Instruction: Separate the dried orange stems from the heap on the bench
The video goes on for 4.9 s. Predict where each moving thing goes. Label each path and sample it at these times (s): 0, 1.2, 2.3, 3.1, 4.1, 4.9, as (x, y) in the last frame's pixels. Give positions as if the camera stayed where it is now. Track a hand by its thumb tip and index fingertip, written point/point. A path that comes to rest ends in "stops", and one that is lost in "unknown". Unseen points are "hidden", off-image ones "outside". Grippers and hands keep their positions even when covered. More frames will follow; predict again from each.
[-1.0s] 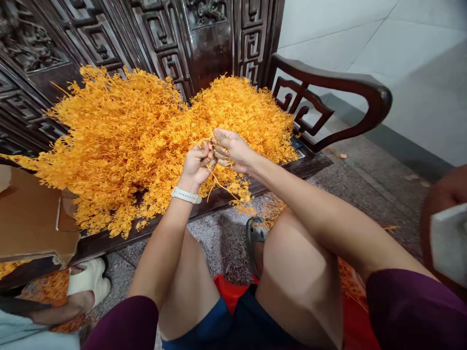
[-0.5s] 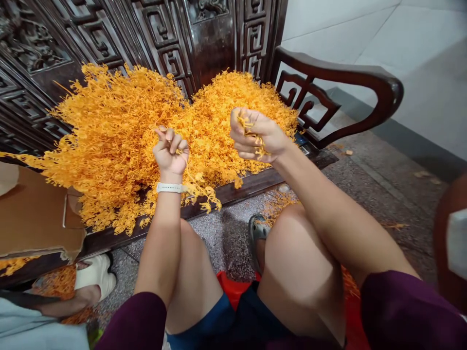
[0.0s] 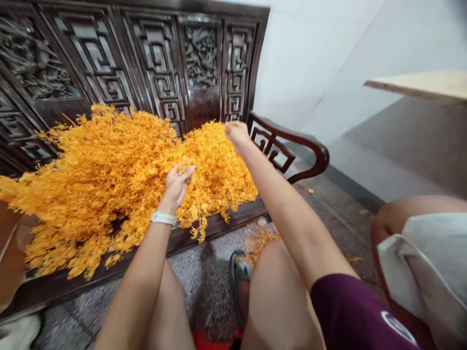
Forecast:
dried orange branching stem: (190, 193) (214, 194) (182, 188) (210, 177) (201, 178) (207, 173)
left hand: (195, 166)/(187, 162) (225, 188)/(214, 196) (166, 156)/(169, 154) (212, 169)/(213, 180) (197, 163)/(198, 166) (212, 176)/(204, 168)
right hand: (223, 118)/(224, 123) (204, 172)/(220, 181) (221, 147)/(218, 157) (211, 156)/(214, 164) (208, 167)/(209, 167) (210, 159)/(210, 167)

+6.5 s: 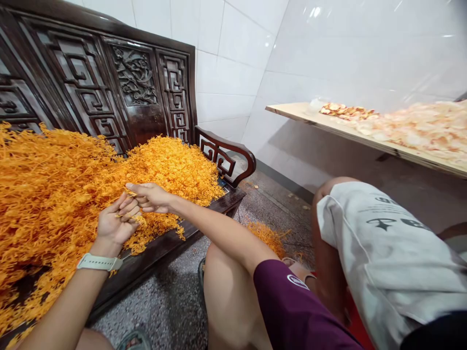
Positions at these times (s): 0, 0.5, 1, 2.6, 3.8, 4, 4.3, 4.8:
dried orange branching stem: (133, 208) (110, 191) (120, 192) (142, 204) (134, 191) (136, 194) (134, 194) (102, 202)
left hand: (124, 193)/(118, 206) (93, 183)/(97, 181) (102, 177)/(109, 179) (148, 193)/(147, 203) (139, 186)/(132, 195) (138, 188)/(130, 195) (128, 187)/(122, 196) (107, 184)/(107, 188)
right hand: (126, 181)/(143, 191) (171, 148)/(166, 159) (146, 162)/(148, 176) (153, 169)/(146, 180) (133, 180)/(138, 189) (133, 185)/(138, 189) (132, 179)/(147, 186) (174, 146)/(167, 155)

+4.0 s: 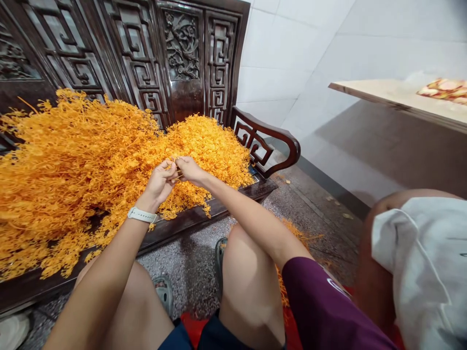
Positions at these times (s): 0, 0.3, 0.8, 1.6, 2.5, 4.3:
dried orange branching stem: (176, 170) (175, 170) (151, 173) (138, 185) (142, 175) (166, 153)
left hand: (179, 165)/(172, 171) (172, 163)/(166, 170) (156, 157)/(155, 161) (144, 155)/(141, 156) (113, 144)/(135, 154) (178, 154)/(172, 154)
right hand: (173, 162)/(178, 166) (175, 156)/(187, 164) (215, 128)/(206, 138) (154, 210)/(159, 214) (150, 189)/(153, 169) (186, 147)/(185, 159)

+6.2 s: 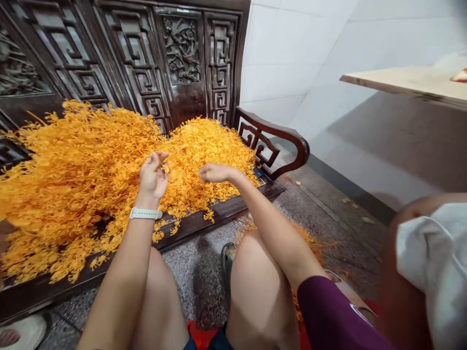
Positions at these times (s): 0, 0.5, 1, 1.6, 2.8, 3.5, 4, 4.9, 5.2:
dried orange branching stem: (163, 170) (181, 163) (189, 168) (185, 164) (184, 171) (160, 158) (180, 160) (163, 165) (177, 165)
left hand: (158, 149)/(160, 155) (178, 153)/(177, 160) (190, 160)/(185, 166) (193, 157)/(190, 158) (187, 174)/(179, 165) (180, 157)/(177, 164) (197, 169)/(195, 172) (154, 151)/(158, 152) (165, 151)/(172, 152)
right hand: (205, 180)/(206, 184) (187, 140)/(185, 140) (188, 133)/(191, 140) unknown

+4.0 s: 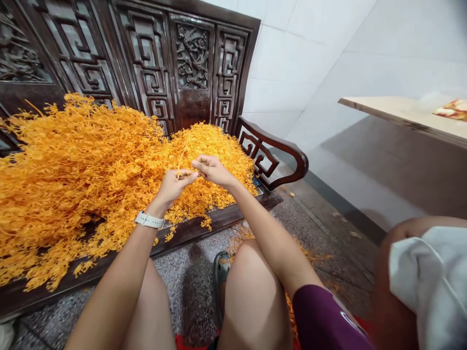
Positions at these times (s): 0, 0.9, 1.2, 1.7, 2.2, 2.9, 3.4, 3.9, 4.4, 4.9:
dried orange branching stem: (183, 163) (165, 167) (179, 168) (183, 163) (183, 150) (181, 149) (169, 176) (166, 151) (174, 163) (181, 154)
left hand: (200, 174)/(197, 176) (157, 151)/(161, 152) (169, 152)/(175, 154) (147, 150)/(176, 152) (192, 161)/(189, 165) (185, 161)/(183, 169) (163, 160)/(163, 165) (168, 153)/(175, 147) (178, 158)/(171, 158) (190, 165)/(184, 165)
right hand: (190, 160)/(198, 169) (213, 143)/(208, 148) (199, 150)/(200, 166) (191, 159)/(200, 169) (186, 153)/(191, 165) (186, 157)/(187, 168) (194, 149)/(206, 167) (209, 152)/(208, 163) (196, 157)/(191, 157) (197, 155)/(197, 163)

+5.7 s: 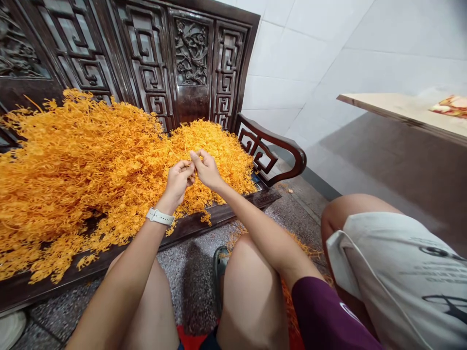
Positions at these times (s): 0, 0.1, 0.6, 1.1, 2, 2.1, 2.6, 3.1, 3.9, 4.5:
dried orange branching stem: (190, 163) (197, 168) (171, 179) (200, 185) (252, 291) hidden hidden hidden hidden hidden
left hand: (198, 164)/(194, 169) (199, 167)/(195, 172) (176, 164)/(167, 171) (187, 173)/(177, 189) (188, 223)/(190, 216) (185, 220)/(188, 216) (155, 200)/(155, 193) (150, 191)/(150, 188) (153, 184)/(154, 182) (158, 173)/(156, 165)
right hand: (191, 149)/(196, 162) (197, 145)/(199, 162) (221, 123)/(212, 146) (206, 177)/(199, 179) (257, 276)/(257, 287) (236, 281)/(237, 287) (180, 210)/(199, 191) (180, 180)/(194, 171) (173, 190)/(176, 184) (181, 165)/(180, 162)

